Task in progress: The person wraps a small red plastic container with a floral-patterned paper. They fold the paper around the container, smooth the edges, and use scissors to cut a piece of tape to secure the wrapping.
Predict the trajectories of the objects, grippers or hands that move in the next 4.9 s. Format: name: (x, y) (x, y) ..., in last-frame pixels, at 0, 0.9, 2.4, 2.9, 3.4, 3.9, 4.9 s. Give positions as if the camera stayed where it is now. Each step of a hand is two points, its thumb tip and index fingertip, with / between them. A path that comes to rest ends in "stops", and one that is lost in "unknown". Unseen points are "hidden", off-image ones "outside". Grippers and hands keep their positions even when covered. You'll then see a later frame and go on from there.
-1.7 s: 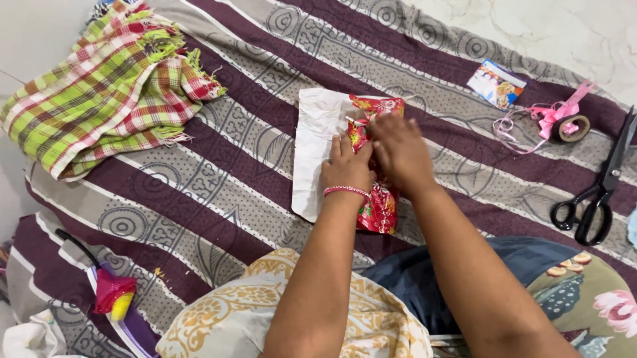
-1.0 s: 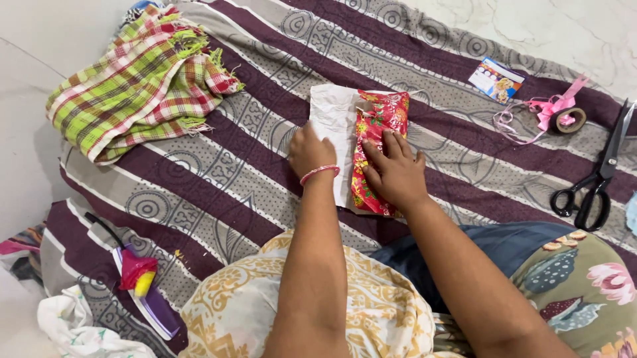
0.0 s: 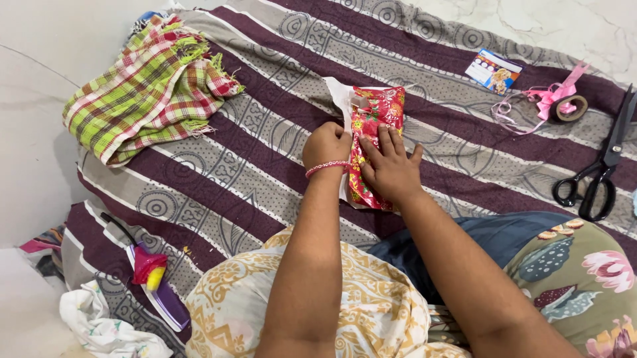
red floral wrapping paper with white back: (370, 142) (362, 143) (371, 138) (367, 143) (365, 144) (366, 151) (358, 155)
left hand: (347, 133)/(344, 134) (330, 138)/(325, 139) (378, 147)/(376, 144) (373, 165)/(374, 154) (373, 173)/(372, 155) (358, 186)/(367, 160) (369, 172)/(379, 145)
right hand: (363, 164)/(364, 138) (354, 167)/(349, 143) (392, 148)/(398, 135) (378, 176)/(387, 167) (397, 170)/(380, 144) (397, 180)/(386, 157) (418, 112)/(411, 135)

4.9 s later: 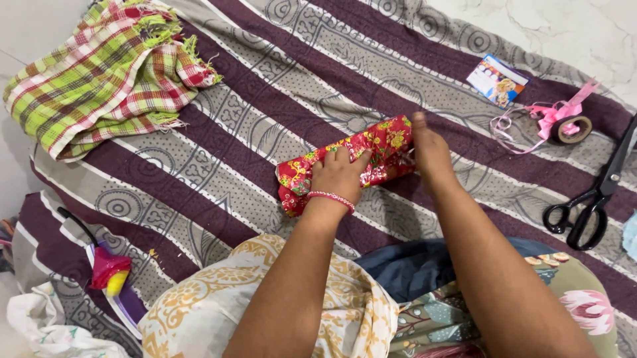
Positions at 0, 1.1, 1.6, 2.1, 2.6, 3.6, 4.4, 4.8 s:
red floral wrapping paper with white back: (346, 161) (355, 162) (355, 158) (355, 158) (359, 157) stops
left hand: (356, 181)/(369, 152) (353, 186)/(357, 146) (355, 180)/(355, 158) (355, 179)/(356, 161) (354, 180)/(354, 155) (350, 172)/(348, 153) (282, 138)/(288, 151) (287, 144)/(291, 153)
right hand: (414, 120)/(405, 143) (355, 168)/(362, 134) (361, 169)/(375, 133) (363, 178)/(370, 143) (364, 180)/(366, 144) stops

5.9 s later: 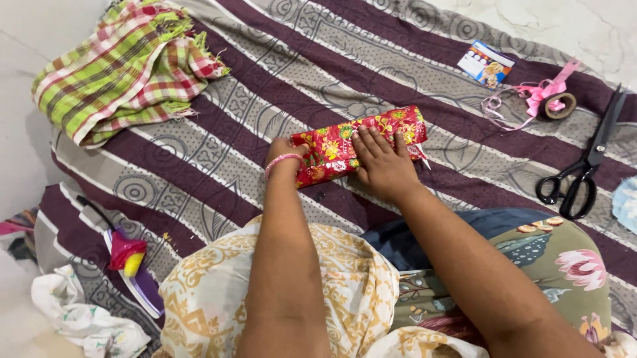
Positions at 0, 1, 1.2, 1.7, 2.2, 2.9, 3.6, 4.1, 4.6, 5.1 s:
red floral wrapping paper with white back: (356, 145) (355, 136) (354, 132) (355, 122) (347, 114) (342, 123) (385, 120) (384, 152) stops
left hand: (308, 148)/(297, 146) (352, 157)/(351, 150) (348, 153)/(346, 153) (342, 145)/(341, 143) (341, 125)/(328, 126) (338, 120)/(314, 121) (374, 128)/(333, 71) (370, 164)/(329, 128) (374, 163)/(353, 118) (365, 166)/(365, 122)
right hand: (361, 168)/(356, 135) (369, 159)/(362, 142) (371, 159)/(363, 146) (364, 160)/(362, 155) (354, 151)/(350, 131) (363, 147)/(357, 135) (407, 132)/(430, 93) (412, 163)/(436, 132) (410, 156)/(420, 122) (404, 162)/(400, 126)

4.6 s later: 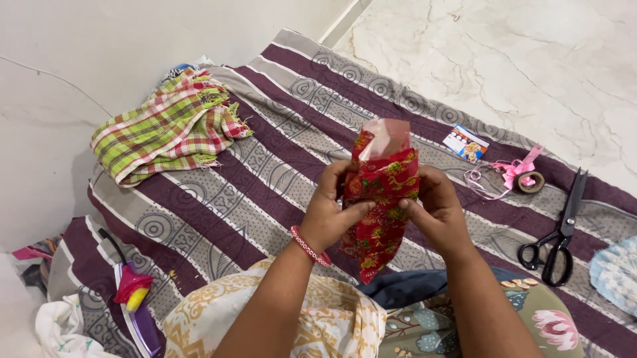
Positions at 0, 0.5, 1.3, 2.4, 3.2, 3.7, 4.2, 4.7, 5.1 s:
left hand: (372, 206)/(358, 167) (366, 209)/(367, 172) (369, 194)/(368, 161) (362, 198)/(359, 175) (367, 189)/(359, 177) (365, 194)/(364, 182) (360, 195)/(369, 183) (370, 185)/(365, 178) (367, 183)/(363, 174)
right hand: (403, 203)/(411, 176) (398, 208)/(395, 178) (394, 192)/(394, 167) (379, 195)/(380, 182) (386, 184)/(385, 179) (395, 181)/(387, 176) (387, 183)/(388, 161) (390, 180)/(396, 166) (389, 186)/(386, 183)

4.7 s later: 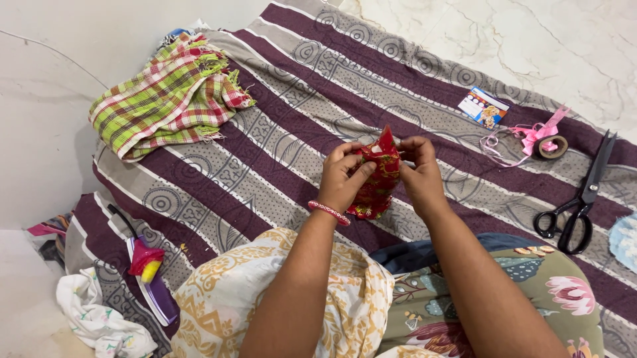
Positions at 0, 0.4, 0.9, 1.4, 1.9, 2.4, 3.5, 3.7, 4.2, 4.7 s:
left hand: (374, 165)/(369, 158) (371, 163)/(366, 154) (370, 160)/(366, 163) (372, 161)/(359, 145) (375, 165)/(371, 146) (376, 167)/(375, 158) (368, 165)/(371, 155) (367, 165)/(371, 157) (377, 165)/(370, 156) (373, 167)/(352, 129)
right hand: (395, 159)/(401, 143) (395, 166)/(391, 162) (393, 162)/(387, 164) (389, 164)/(394, 160) (386, 166)/(386, 144) (389, 167)/(391, 159) (386, 172)/(386, 157) (386, 170)/(382, 164) (382, 170)/(381, 167) (380, 168)/(383, 142)

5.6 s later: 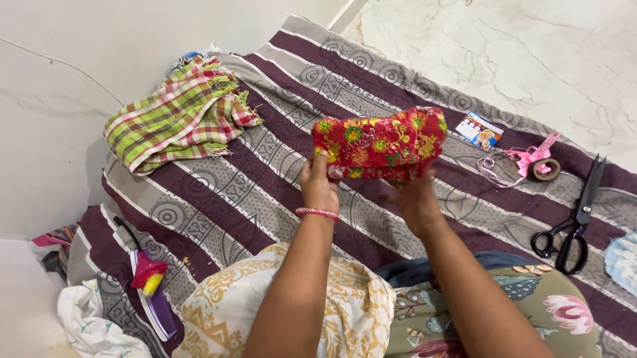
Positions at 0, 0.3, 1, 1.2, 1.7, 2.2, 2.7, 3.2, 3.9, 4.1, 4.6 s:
red floral wrapping paper with white back: (378, 145) (400, 147) (399, 154) (381, 166) (380, 177) (378, 177) (379, 178) (383, 182) (377, 179) (369, 175) (361, 181)
small red plastic container: hidden hidden hidden hidden hidden hidden hidden (387, 180) (480, 162) (511, 180) (491, 189)
left hand: (323, 152)/(322, 149) (341, 160)/(341, 157) (379, 178)/(357, 151) (365, 157)/(355, 144) (370, 170)/(360, 147) (369, 167)/(348, 146) (367, 174)/(325, 159) (345, 193)/(329, 173) (351, 195)/(341, 174) (345, 186)/(334, 166) (359, 201)/(353, 174)
right hand: (435, 171)/(405, 154) (406, 174)/(382, 167) (397, 169)/(402, 154) (381, 181)/(384, 160) (391, 175)/(398, 150) (398, 166)/(409, 144) (406, 167)/(423, 149) (412, 184)/(431, 176) (446, 180)/(473, 153) (446, 172)/(480, 154) (327, 191)/(331, 166)

